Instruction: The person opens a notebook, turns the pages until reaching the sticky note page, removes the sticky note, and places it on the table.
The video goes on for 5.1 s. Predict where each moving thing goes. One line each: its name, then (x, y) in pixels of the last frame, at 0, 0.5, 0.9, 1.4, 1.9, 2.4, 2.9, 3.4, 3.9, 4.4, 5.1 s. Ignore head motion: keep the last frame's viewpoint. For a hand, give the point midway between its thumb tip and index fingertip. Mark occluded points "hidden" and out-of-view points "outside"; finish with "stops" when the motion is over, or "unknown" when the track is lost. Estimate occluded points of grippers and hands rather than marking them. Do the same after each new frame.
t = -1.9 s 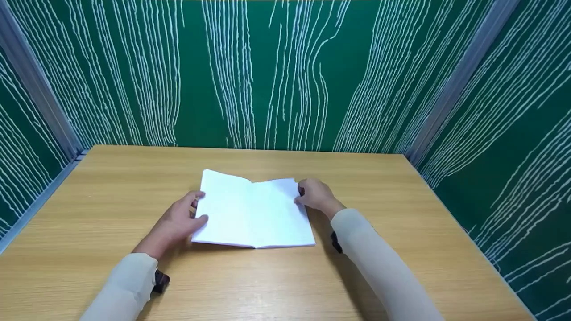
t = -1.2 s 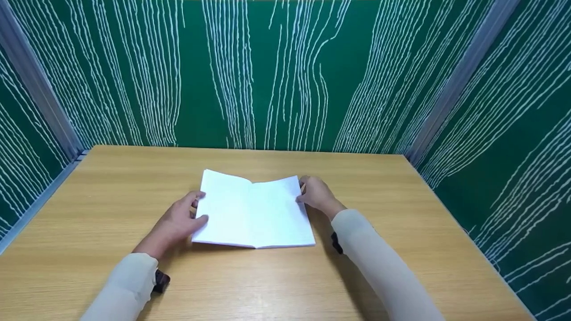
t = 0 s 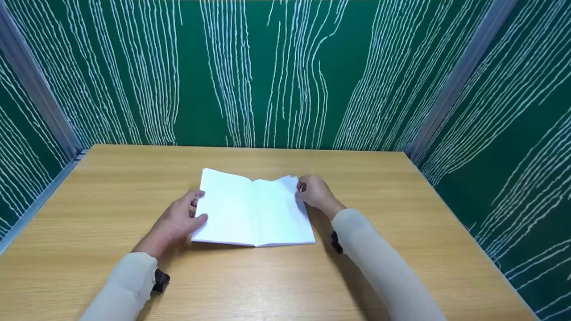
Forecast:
right hand: (308, 191) (308, 189) (303, 184) (294, 192) (287, 194) (280, 195) (270, 199) (276, 207) (301, 189) (307, 187) (306, 187)

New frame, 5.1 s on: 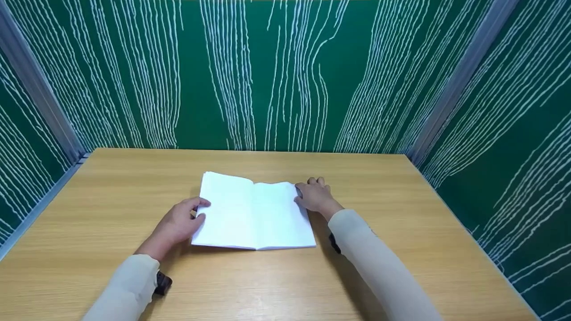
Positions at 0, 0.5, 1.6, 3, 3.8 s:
right hand: (306, 190) (306, 192) (308, 194) (282, 193) (266, 208)

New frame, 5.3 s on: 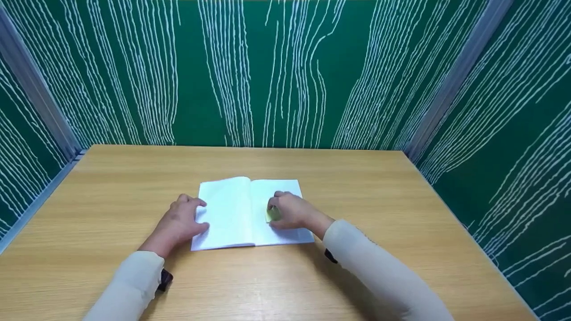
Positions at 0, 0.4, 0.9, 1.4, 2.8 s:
yellow sticky note: (273, 214) (273, 214) (272, 212) (274, 204) (320, 187)
left hand: (220, 212) (237, 218) (238, 226) stops
right hand: (280, 216) (280, 216) (285, 212) (291, 203) (339, 178)

